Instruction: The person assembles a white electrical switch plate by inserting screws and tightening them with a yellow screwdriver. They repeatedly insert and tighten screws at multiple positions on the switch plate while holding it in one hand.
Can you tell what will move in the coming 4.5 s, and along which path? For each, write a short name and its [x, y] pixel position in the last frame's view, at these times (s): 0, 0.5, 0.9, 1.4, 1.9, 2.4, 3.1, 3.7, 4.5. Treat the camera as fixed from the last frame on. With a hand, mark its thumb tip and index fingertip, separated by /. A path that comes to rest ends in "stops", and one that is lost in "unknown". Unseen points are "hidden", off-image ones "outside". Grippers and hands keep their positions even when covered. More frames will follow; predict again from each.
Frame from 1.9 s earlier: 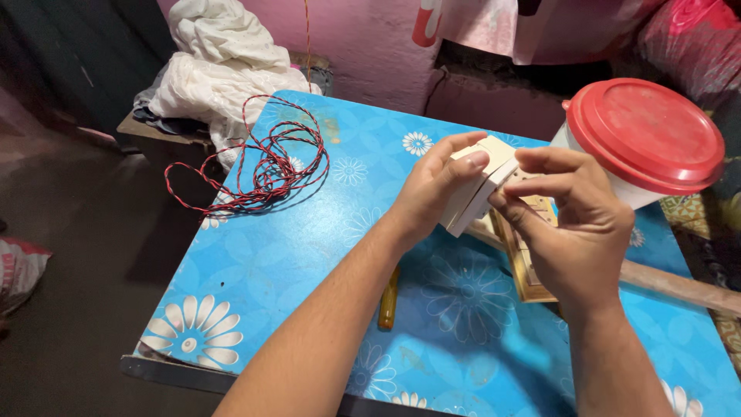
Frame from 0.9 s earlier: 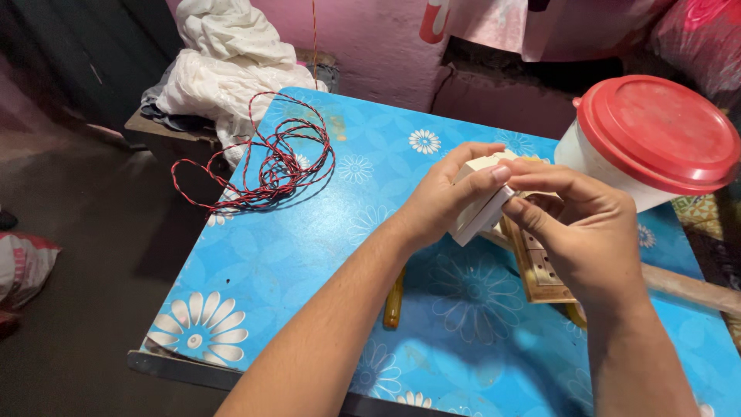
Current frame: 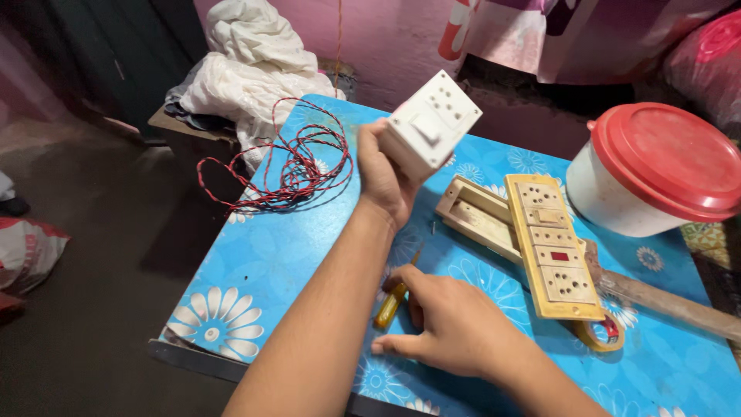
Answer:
white switch and socket box: [430, 125] [462, 127] [481, 142] [472, 135] [460, 134] [444, 142] [440, 138] [441, 137] [451, 141]
yellow screwdriver: [396, 295] [501, 297] [510, 230] [495, 229] [468, 210] [446, 211] [442, 203] [434, 201] [469, 203]
left hand: [379, 121]/[424, 108] [423, 122]/[450, 95] [448, 137]/[480, 96] [435, 122]/[468, 86] [412, 127]/[439, 95] [404, 134]/[425, 106] [394, 133]/[417, 102] [394, 132]/[417, 102] [404, 134]/[430, 102]
right hand: [381, 350]/[389, 289] [504, 323]/[498, 306] [542, 244]/[518, 233] [524, 235]/[507, 233] [479, 206]/[485, 243] [480, 229]/[489, 219] [476, 222]/[481, 214] [470, 226]/[466, 210] [481, 217]/[518, 215]

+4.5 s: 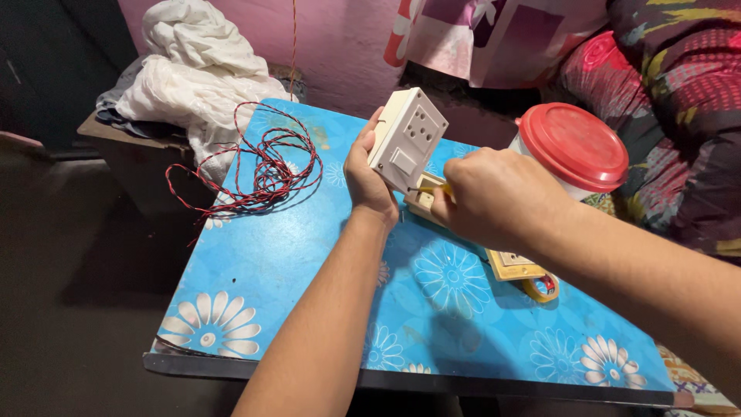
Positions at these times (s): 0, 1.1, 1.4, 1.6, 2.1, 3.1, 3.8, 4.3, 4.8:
white switch and socket box: [408, 139] [399, 135] [396, 133] [403, 137] [399, 136] [393, 135] [389, 133] [391, 133] [407, 129]
yellow screwdriver: [438, 189] [439, 185] [438, 184] [428, 187] [426, 184] [437, 186] [415, 191] [428, 237] [448, 189]
left hand: [367, 134]/[386, 106] [357, 135]/[377, 106] [355, 136]/[374, 105] [360, 135]/[381, 107] [359, 137]/[378, 108] [353, 137]/[371, 107] [350, 138]/[369, 110] [349, 137]/[367, 108] [358, 116]/[394, 101]
right hand: [443, 201]/[473, 197] [430, 202]/[471, 185] [440, 194]/[459, 182] [440, 188]/[477, 204] [443, 187]/[479, 199] [445, 199]/[448, 182] [399, 194]/[398, 179] [417, 246]/[417, 235] [440, 200]/[447, 177]

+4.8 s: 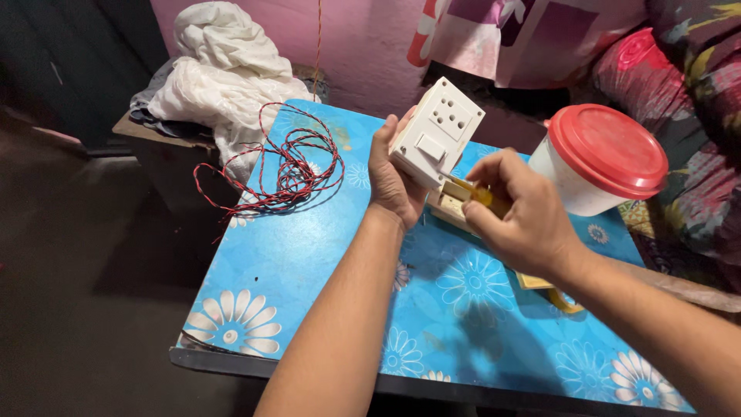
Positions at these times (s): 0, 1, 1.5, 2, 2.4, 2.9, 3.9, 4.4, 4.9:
white switch and socket box: [437, 132] [445, 134] [442, 131] [442, 132] [444, 132] [444, 134] [469, 177] [467, 183] [471, 190]
yellow screwdriver: [478, 193] [471, 174] [468, 177] [467, 176] [466, 171] [462, 165] [491, 171] [476, 179] [481, 187]
left hand: [387, 118]/[423, 103] [411, 128]/[423, 100] [407, 126]/[415, 101] [407, 125]/[416, 99] [412, 127]/[417, 98] [415, 126]/[422, 97] [443, 133]/[485, 143] [448, 148]/[479, 151] [455, 145]/[493, 167]
right hand: [470, 205]/[478, 181] [455, 186]/[466, 167] [446, 182]/[461, 169] [453, 178]/[463, 169] [461, 175]/[467, 166] [457, 180]/[479, 164] [486, 213]/[460, 144] [470, 218]/[465, 148] [474, 226]/[469, 160]

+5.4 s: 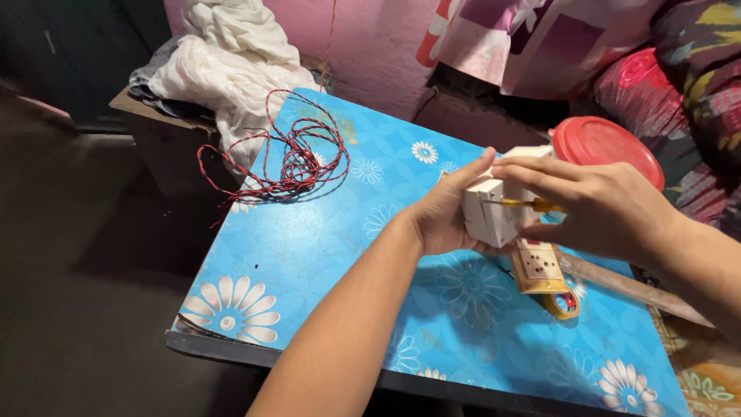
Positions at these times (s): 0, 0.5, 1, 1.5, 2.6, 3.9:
white switch and socket box: [502, 199] [492, 149] [486, 142] [481, 137] stops
yellow screwdriver: [528, 204] [550, 185] [547, 193] [542, 191] [535, 179] [546, 173]
left hand: [488, 148]/[530, 182] [476, 138]/[509, 150] [474, 139]/[503, 147] [472, 138]/[495, 139] [476, 145]/[494, 136] [472, 142]/[491, 133]
right hand: [524, 239]/[494, 170] [539, 199]/[552, 176] [531, 205]/[555, 186] [525, 202]/[547, 179] [546, 168]/[559, 161] [526, 187]/[554, 175]

